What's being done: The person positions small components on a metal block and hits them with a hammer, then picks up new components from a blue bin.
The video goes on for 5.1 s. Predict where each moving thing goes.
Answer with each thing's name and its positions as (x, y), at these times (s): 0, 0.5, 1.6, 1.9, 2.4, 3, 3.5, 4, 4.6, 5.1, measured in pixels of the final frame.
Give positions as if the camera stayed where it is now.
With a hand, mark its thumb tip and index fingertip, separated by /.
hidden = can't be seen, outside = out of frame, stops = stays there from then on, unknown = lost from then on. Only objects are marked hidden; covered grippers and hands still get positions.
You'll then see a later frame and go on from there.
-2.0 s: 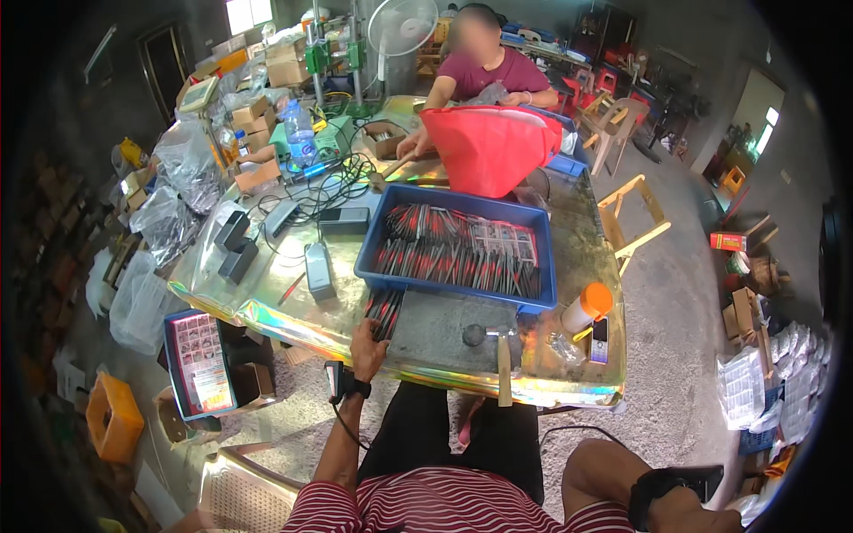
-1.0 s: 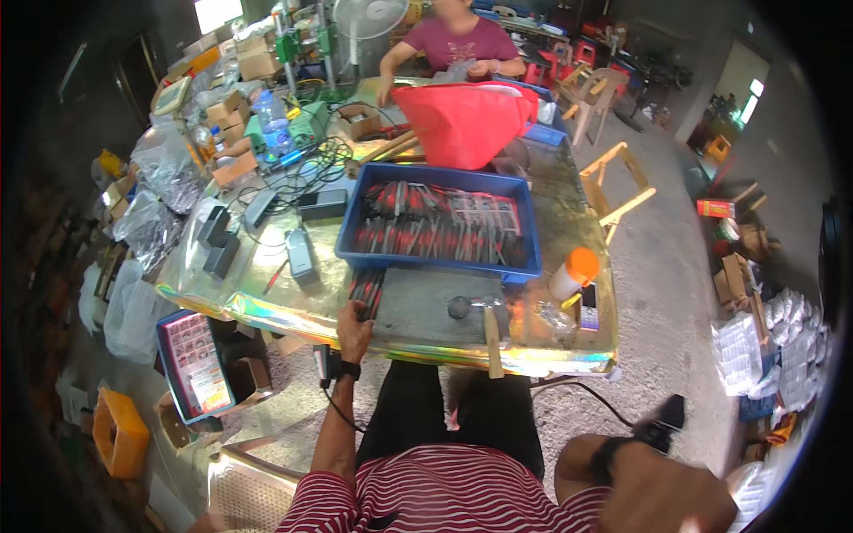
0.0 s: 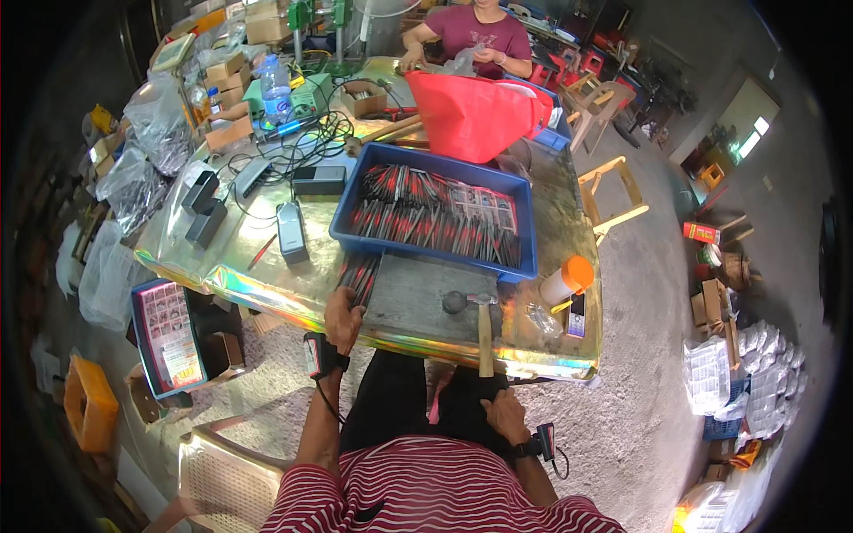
right hand: (482, 403)/(499, 400) (481, 398)/(497, 389) (481, 393)/(496, 383) (479, 389)/(493, 383) (478, 391)/(491, 388) (480, 390)/(491, 387) (477, 391)/(488, 391) (475, 393)/(484, 390) (477, 397)/(488, 390) (500, 387)/(504, 382)

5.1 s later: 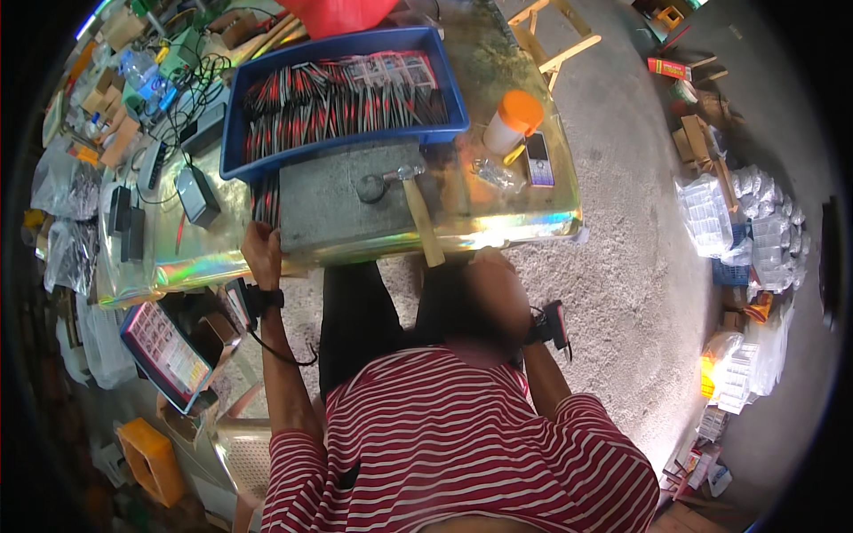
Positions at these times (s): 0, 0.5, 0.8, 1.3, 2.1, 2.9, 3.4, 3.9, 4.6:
red and black tweezers: hidden hidden hidden hidden hidden (275, 227) (265, 220) (294, 211) (325, 214)
left hand: (277, 229)/(269, 231) (277, 224)/(275, 226) (278, 223)/(276, 228) (283, 226)/(285, 236) (281, 232)/(281, 236) (267, 242)/(271, 224) (272, 237)/(275, 221) (318, 220)/(313, 215) (355, 220)/(354, 215)
right hand: (472, 266)/(475, 258) (489, 187)/(488, 188) (480, 167)/(481, 167) (499, 170)/(493, 168) (473, 162)/(480, 163) (478, 160)/(478, 163) (479, 169)/(477, 168) (474, 170)/(472, 175) (394, 215)/(395, 217)

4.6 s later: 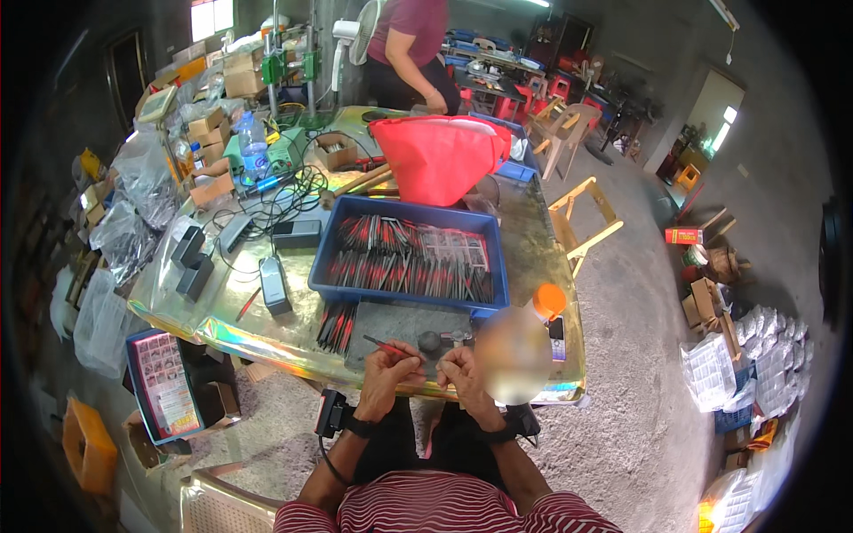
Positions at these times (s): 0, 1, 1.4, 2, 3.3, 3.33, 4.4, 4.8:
red and black tweezers: (392, 348) (396, 348) (401, 353) (407, 362) (415, 352) (415, 354) (422, 346) (415, 346)
left hand: (414, 360)/(413, 356) (415, 355)/(418, 353) (420, 358)/(423, 354) (425, 366)/(430, 362) (419, 347)/(431, 348) (421, 349)/(433, 349) (433, 352)/(433, 352) (419, 352)/(422, 348)
right hand: (442, 363)/(441, 366) (452, 360)/(451, 363) (451, 367)/(448, 369) (450, 369)/(448, 372) (454, 352)/(451, 355) (454, 353)/(452, 355) (448, 356)/(444, 361) (436, 360)/(425, 350)

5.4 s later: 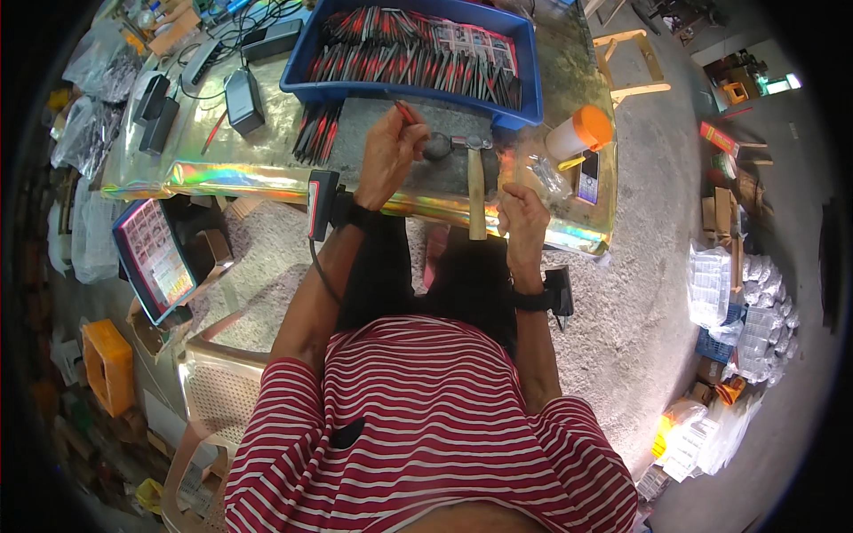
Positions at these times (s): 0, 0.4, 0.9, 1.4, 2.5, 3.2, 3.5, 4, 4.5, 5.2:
hammer with wooden handle: (476, 184) (476, 184) (477, 182) (483, 178) (502, 153) (516, 173) (486, 186) stops
red and black tweezers: (407, 116) (425, 119) (432, 121) (445, 127) (455, 132) (461, 136) (437, 116) (359, 56) hidden hidden
left hand: (424, 126)/(422, 129) (436, 134)/(434, 134) (438, 135)/(437, 134) (438, 143)/(442, 134) (443, 148)/(457, 131) (447, 145)/(453, 134) (441, 132)/(441, 119) (373, 64)/(358, 64) (365, 72)/(358, 72) (286, 121)/(280, 110)
right hand: (504, 195)/(499, 187) (481, 198)/(489, 202) (477, 197)/(474, 195) (487, 186)/(481, 189) (531, 179)/(539, 165) (517, 187)/(514, 196) (492, 193)/(481, 206) (485, 196)/(476, 215) (482, 200)/(480, 220) (527, 185)/(524, 191)

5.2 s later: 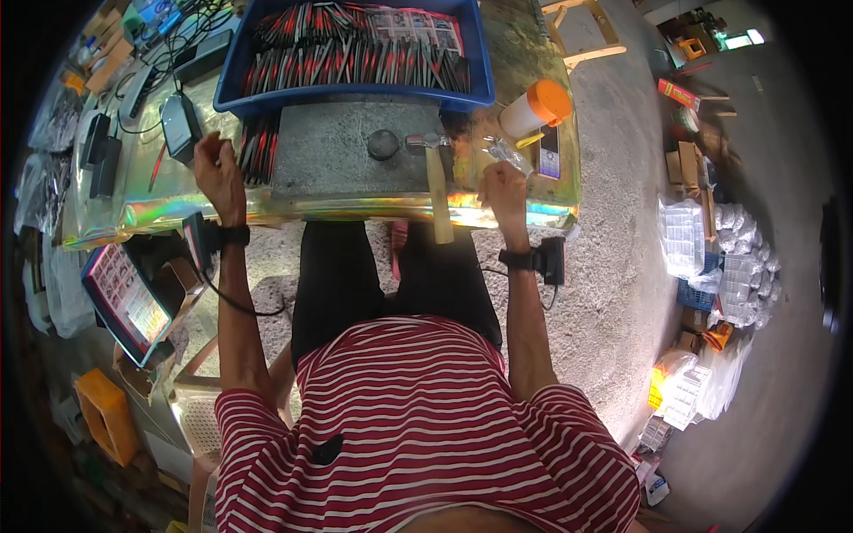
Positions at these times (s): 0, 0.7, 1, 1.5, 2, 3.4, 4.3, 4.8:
red and black tweezers: hidden hidden hidden hidden hidden (323, 176) (341, 166) (362, 130)
left hand: (225, 141)/(218, 131) (241, 182)/(235, 171) (239, 181)/(235, 171) (248, 151)/(245, 153) (248, 152)/(248, 151) (329, 171)/(346, 173) (364, 180)/(364, 172) (375, 142)/(375, 142)
right hand: (485, 168)/(482, 174) (502, 150)/(505, 148) (492, 141)/(496, 145) (494, 138)/(502, 143) (494, 141)/(496, 141) (378, 189)/(374, 178) (387, 195)/(389, 188) (397, 173)/(395, 161)

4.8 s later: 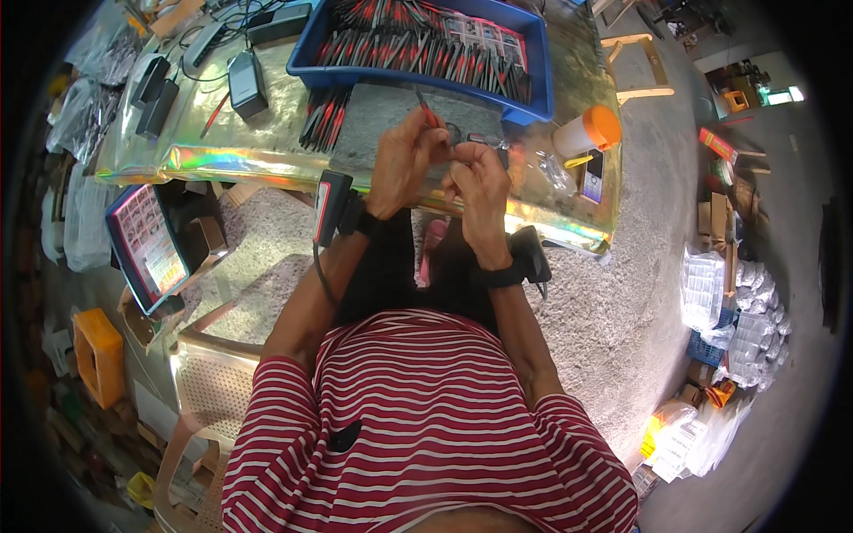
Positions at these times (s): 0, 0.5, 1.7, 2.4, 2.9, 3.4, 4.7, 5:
hammer with wooden handle: (490, 157) (490, 157) (510, 170) (546, 126) (577, 116) (534, 150) (487, 186) (487, 186)
red and black tweezers: (432, 119) (442, 108) (455, 120) (461, 127) (462, 129) (468, 130) hidden hidden
left hand: (443, 132)/(443, 132) (448, 122)/(445, 122) (450, 126)/(449, 125) (460, 135)/(454, 130) (461, 136)/(454, 131) (464, 135)/(461, 129) (384, 53)/(375, 45) (322, 59)/(318, 47)
right hand: (458, 166)/(457, 154) (512, 193)/(508, 190) (509, 185)/(503, 201) (553, 163)/(562, 156) (574, 162)/(575, 160) (529, 169)/(528, 179) (533, 173)/(531, 171) (532, 167)/(529, 165)

